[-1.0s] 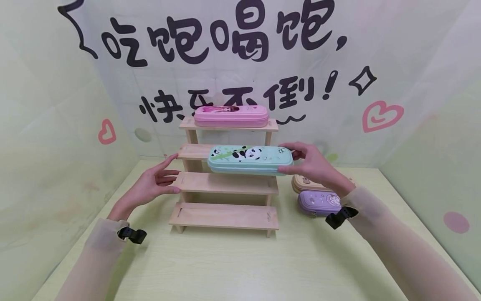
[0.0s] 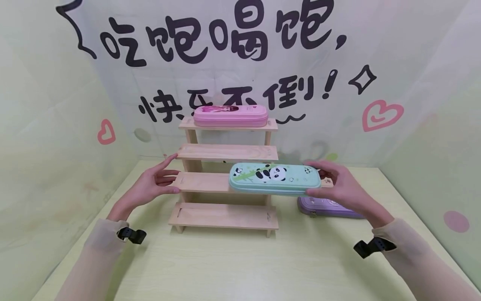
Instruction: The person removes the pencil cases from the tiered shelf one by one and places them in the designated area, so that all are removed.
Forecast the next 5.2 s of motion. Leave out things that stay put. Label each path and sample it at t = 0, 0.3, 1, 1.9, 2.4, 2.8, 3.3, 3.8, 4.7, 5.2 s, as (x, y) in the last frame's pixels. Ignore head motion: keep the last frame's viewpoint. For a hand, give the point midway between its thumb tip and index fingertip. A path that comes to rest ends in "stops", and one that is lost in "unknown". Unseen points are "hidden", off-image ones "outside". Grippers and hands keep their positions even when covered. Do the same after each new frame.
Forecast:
mint green panda pencil case: (274, 178) (285, 185) (315, 202) (348, 227) stops
right hand: (305, 180) (317, 187) (349, 205) (383, 230) (383, 232) (382, 229) (381, 228) (380, 227) (383, 226) (377, 211)

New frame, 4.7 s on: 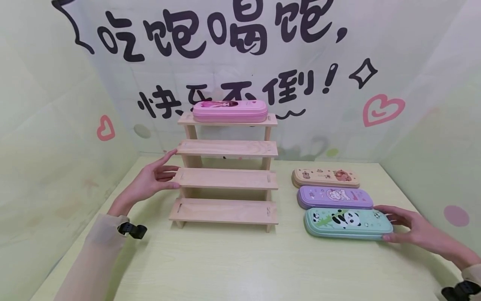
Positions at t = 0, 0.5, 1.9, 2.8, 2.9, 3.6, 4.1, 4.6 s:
right hand: (382, 221) (377, 206) (300, 158) (276, 121) (273, 118) (261, 108) stops

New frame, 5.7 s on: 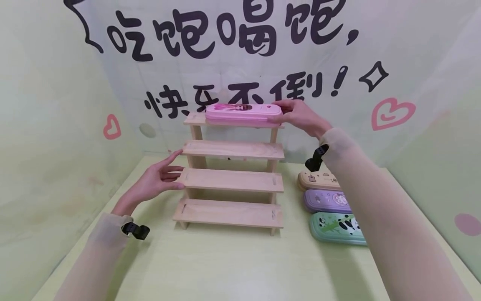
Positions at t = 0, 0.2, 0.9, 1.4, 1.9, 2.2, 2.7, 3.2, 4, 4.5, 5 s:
pink pencil case with girl picture: (243, 115) (245, 114) (255, 120) (261, 125) (266, 137) (271, 145) (285, 159) (299, 174) (318, 197) (334, 216) (353, 236)
right hand: (271, 111) (273, 112) (284, 118) (292, 125) (298, 137) (303, 147) (317, 160) (332, 176) (354, 200) (373, 220) (394, 242)

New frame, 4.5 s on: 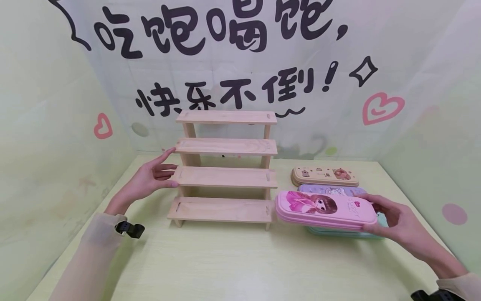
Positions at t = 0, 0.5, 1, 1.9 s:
pink pencil case with girl picture: (326, 210) (344, 229) (357, 244) (359, 253)
right hand: (364, 213) (384, 234) (397, 247) (398, 253)

